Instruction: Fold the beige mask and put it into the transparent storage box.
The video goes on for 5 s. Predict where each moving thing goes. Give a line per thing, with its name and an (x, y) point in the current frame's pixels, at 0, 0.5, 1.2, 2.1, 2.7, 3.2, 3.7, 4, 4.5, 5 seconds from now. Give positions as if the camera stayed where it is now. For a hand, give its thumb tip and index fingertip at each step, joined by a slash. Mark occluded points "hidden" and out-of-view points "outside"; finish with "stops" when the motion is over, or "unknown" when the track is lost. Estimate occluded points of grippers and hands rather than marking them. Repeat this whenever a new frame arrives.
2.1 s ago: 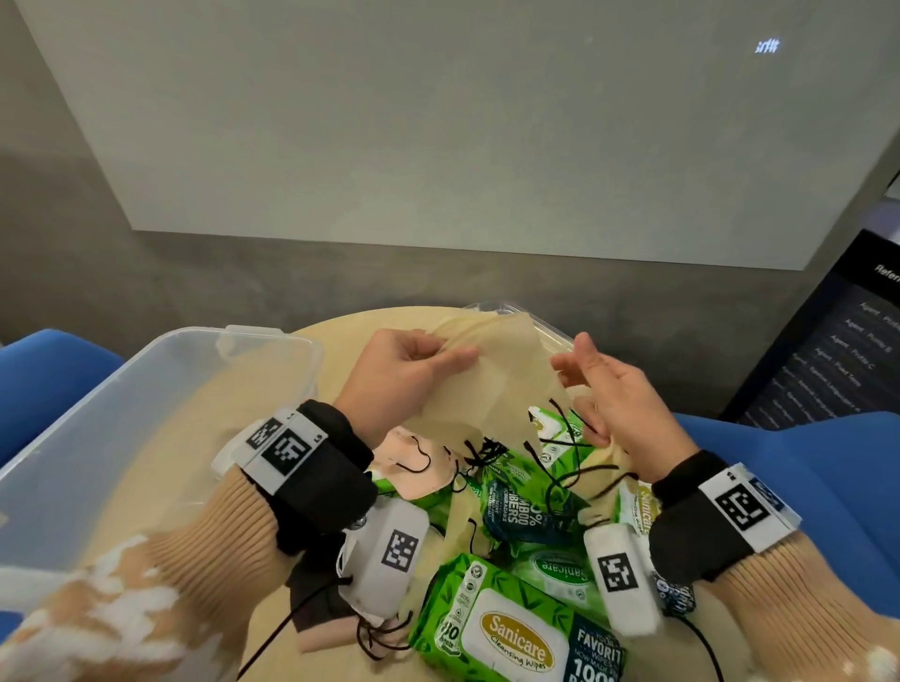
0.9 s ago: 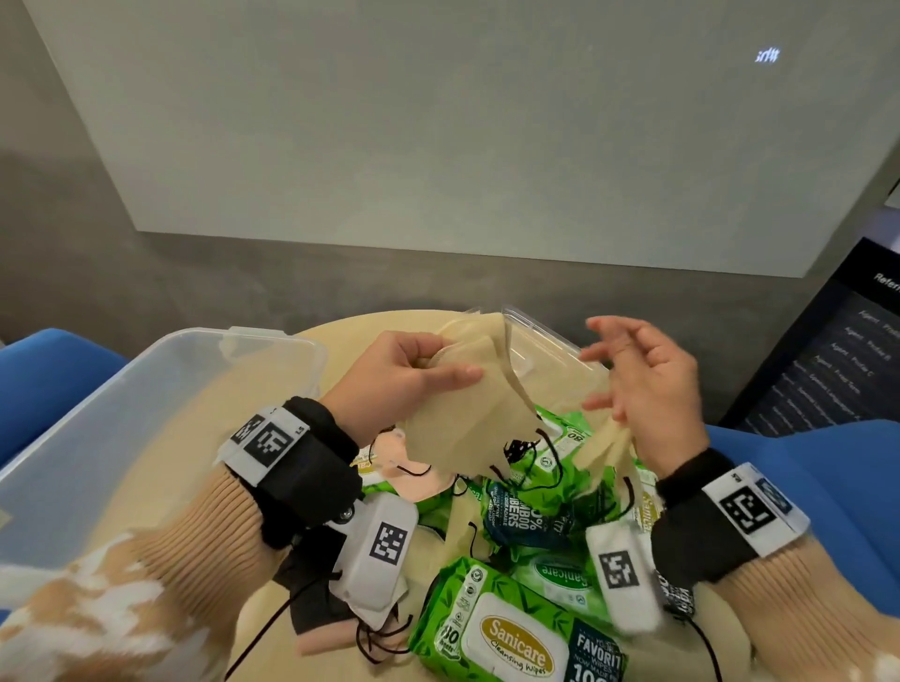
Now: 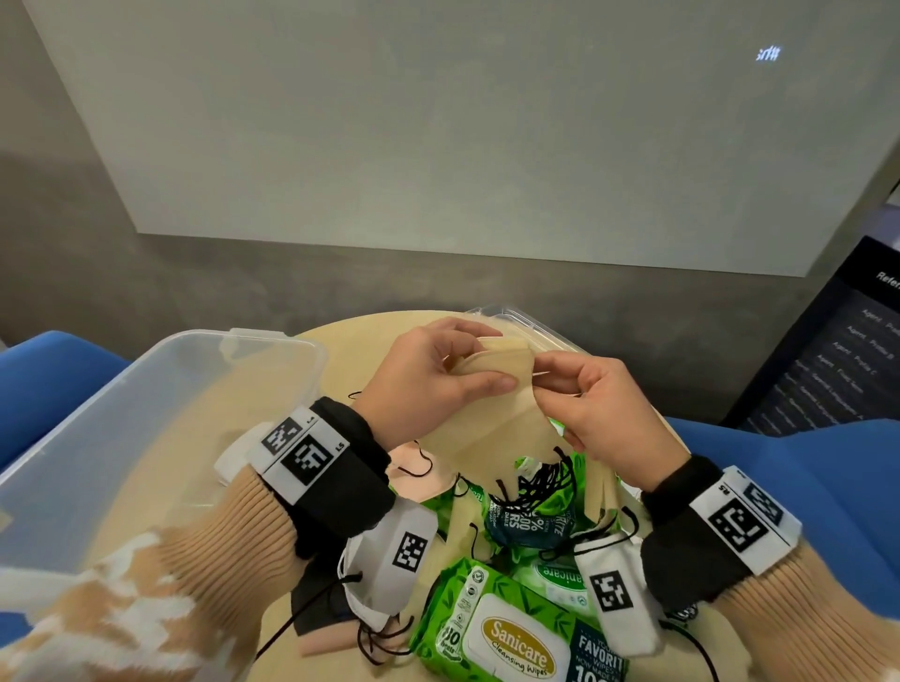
stack of beige masks: (489, 419) (484, 420) (461, 403) (485, 394) (493, 415) (488, 427) (496, 407) (498, 409) (501, 423) (506, 420)
left hand: (510, 379)/(503, 372) (520, 384)/(476, 351) (486, 369)/(481, 357) (508, 369)/(496, 372) (516, 381)/(509, 383) (501, 398)/(495, 399) (496, 353)/(490, 366) (505, 352)/(484, 369) (506, 381)/(513, 330) (459, 460)/(482, 388)
right hand: (522, 389)/(502, 362) (510, 387)/(494, 358) (639, 327)/(625, 307) (563, 364)/(569, 330) (541, 362)/(544, 343) (518, 397)/(516, 339) (516, 384)/(509, 355) (516, 378)/(501, 353) (512, 385)/(497, 372) (507, 368)/(516, 360)

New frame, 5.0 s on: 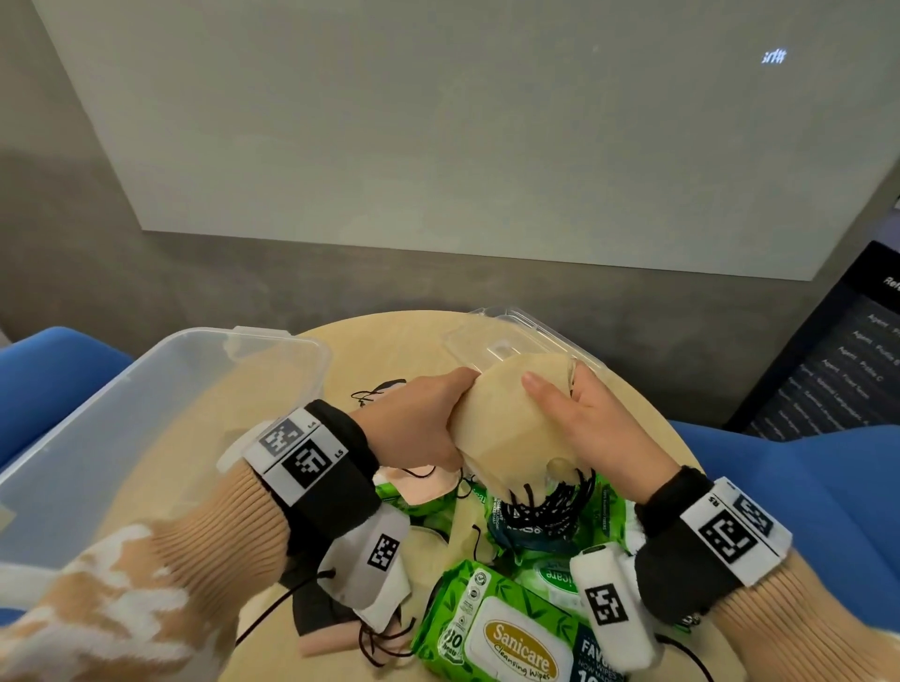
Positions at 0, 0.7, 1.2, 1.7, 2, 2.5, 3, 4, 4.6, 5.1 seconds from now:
stack of beige masks: (512, 422) (496, 428) (470, 452) (370, 403) (355, 421) (358, 425) (352, 424) (336, 413) (399, 375) (385, 389)
white mask: hidden hidden (377, 573) (377, 573) (377, 573) (377, 573) (377, 573) (376, 515) (432, 445) (423, 390)
beige mask: hidden hidden (419, 558) (419, 558) (419, 558) (419, 558) (419, 558) (408, 561) (490, 513) (542, 439)
left hand: (464, 462)/(487, 390) (494, 414)/(497, 321) (481, 457)/(496, 440) (373, 399)/(385, 393) (355, 410)/(362, 402) (359, 416)/(366, 411) (355, 415)/(360, 408) (331, 398)/(338, 393) (446, 420)/(437, 398) (422, 353)/(415, 382)
right hand: (513, 370)/(522, 362) (514, 479)/(515, 397) (503, 476)/(475, 405) (465, 527)/(450, 486) (430, 552)/(444, 509) (409, 615)/(417, 554) (384, 570)/(418, 528) (409, 508)/(404, 516) (469, 446)/(451, 442) (551, 384)/(536, 389)

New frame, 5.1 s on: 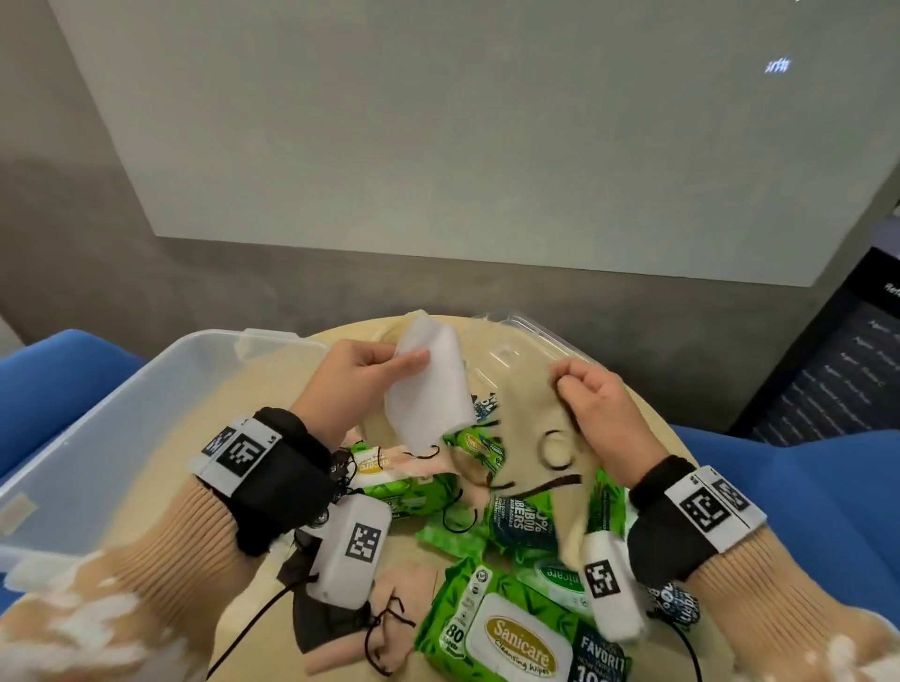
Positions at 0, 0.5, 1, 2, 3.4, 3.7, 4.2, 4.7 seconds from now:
stack of beige masks: (391, 387) (406, 411) (442, 406) (448, 426) (484, 420) (489, 400) (464, 393) (444, 410)
white mask: (427, 387) (451, 410) (509, 353) (511, 387) (492, 347) (497, 319) hidden hidden
beige mask: (541, 436) (539, 445) (576, 420) (574, 447) (574, 468) (584, 455) (560, 448) (554, 451)
black mask: hidden hidden hidden hidden (584, 527) (598, 507) (549, 500) (522, 451)
left hand: (426, 352)/(420, 380) (460, 385)/(460, 387) (462, 334)/(476, 377) (473, 404)/(479, 399) (492, 383)/(486, 310) (503, 365)/(474, 300) (467, 376)/(485, 364) (481, 360)/(467, 372)
right hand: (551, 383)/(536, 388) (477, 395)/(483, 349) (531, 359)/(540, 361) (536, 364)/(554, 378) (510, 376)/(495, 366) (538, 353)/(524, 335) (550, 354)/(538, 344) (522, 399)/(536, 343)

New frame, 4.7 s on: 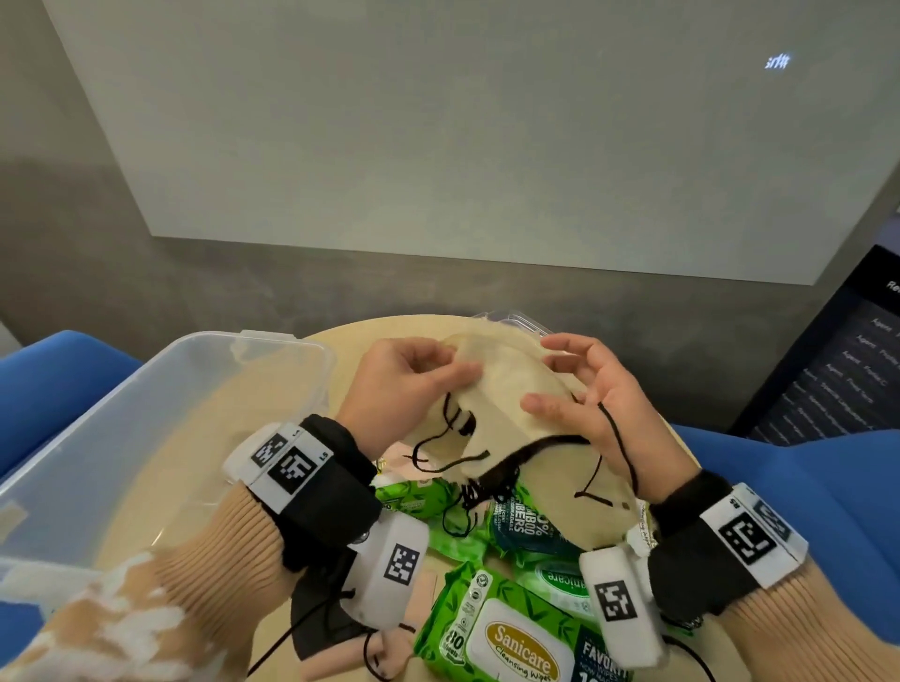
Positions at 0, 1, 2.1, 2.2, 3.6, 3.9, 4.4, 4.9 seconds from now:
stack of beige masks: (443, 415) (420, 408) (505, 424) (477, 381) (489, 412) (470, 395) (491, 434) (483, 454)
white mask: hidden (441, 332) (504, 353) (460, 315) hidden hidden hidden hidden
beige mask: (555, 457) (590, 456) (578, 487) (579, 467) (559, 503) (558, 489) (570, 461) (521, 409)
black mask: (523, 457) (607, 343) (563, 342) (596, 334) (561, 352) (568, 358) (583, 349) (545, 350)
left hand: (481, 363)/(467, 376) (439, 388)/(453, 333) (510, 383)/(497, 354) (475, 352)/(453, 326) (482, 348)/(461, 378) (449, 339)/(445, 333) (553, 466)/(528, 421) (505, 412)/(495, 408)
right hand: (523, 404)/(537, 345) (578, 360)/(592, 334) (547, 359)/(554, 325) (573, 350)/(590, 320) (539, 346)/(530, 331) (590, 333)/(583, 327) (613, 345)/(627, 345) (564, 361)/(549, 323)

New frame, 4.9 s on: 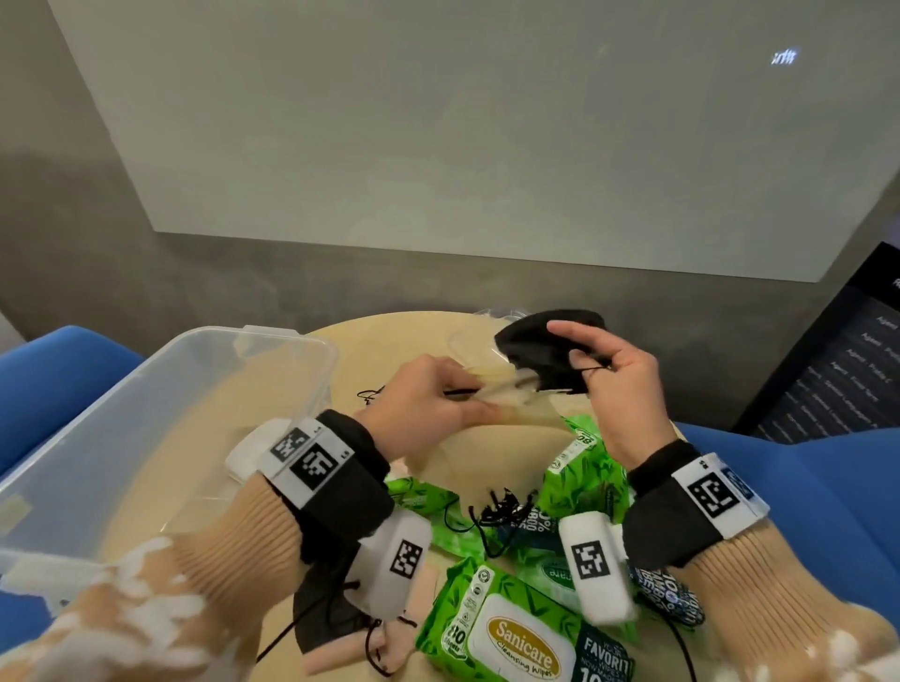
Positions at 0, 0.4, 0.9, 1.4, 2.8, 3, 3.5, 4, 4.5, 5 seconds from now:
stack of beige masks: (485, 450) (451, 414) (462, 413) (468, 382) (464, 396) (452, 382) (452, 394) (482, 367) (495, 357) (514, 452)
beige mask: (523, 405) (483, 350) (493, 366) (499, 339) (474, 375) hidden hidden hidden hidden hidden
black mask: (548, 346) (595, 326) (582, 380) (530, 414) (529, 427) (540, 415) (513, 411) (497, 449) (495, 448) (497, 426)
left hand: (508, 407)/(497, 403) (459, 365)/(443, 379) (458, 358)/(466, 374) (515, 325)/(502, 352) (481, 351)/(472, 339) (453, 338)/(451, 328) (504, 365)/(497, 358) (496, 405)/(492, 397) (493, 386)/(486, 381) (486, 366)/(472, 364)
right hand: (567, 357)/(552, 319) (564, 355)/(594, 292) (533, 383)/(546, 380) (515, 380)/(518, 371) (490, 348)/(514, 361) (505, 363)/(517, 333) (511, 353)/(508, 319) (533, 394)/(502, 332) (514, 399)/(495, 358) (509, 382)/(498, 346)

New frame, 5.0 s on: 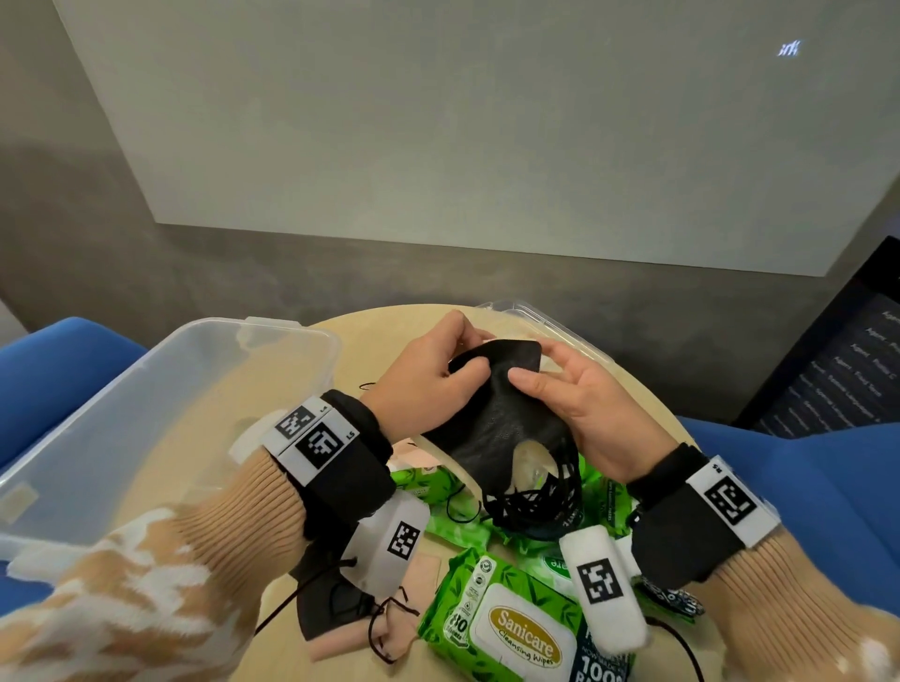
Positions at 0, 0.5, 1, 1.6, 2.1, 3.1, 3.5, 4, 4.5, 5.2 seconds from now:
stack of beige masks: (517, 443) (535, 445) (526, 451) (525, 455) (517, 469) (531, 461) (534, 471) (547, 450) (546, 453) (519, 434)
black mask: (501, 418) (520, 392) (509, 402) (510, 407) (497, 420) (503, 419) (508, 427) (515, 399) (517, 400) (481, 404)
left hand: (490, 358)/(476, 355) (493, 339)/(475, 352) (505, 345)/(496, 340) (513, 358)/(519, 322) (507, 371)/(511, 345) (495, 355)/(497, 348) (504, 360)/(528, 333) (491, 464)/(508, 323) (472, 472)/(503, 345) (455, 407)/(483, 401)
right hand: (513, 374)/(502, 338) (543, 342)/(527, 320) (531, 353)/(526, 309) (527, 355)/(532, 302) (538, 377)/(521, 310) (530, 361)/(529, 303) (537, 356)/(528, 299) (536, 373)/(550, 313) (516, 393)/(549, 297) (532, 441)/(535, 394)

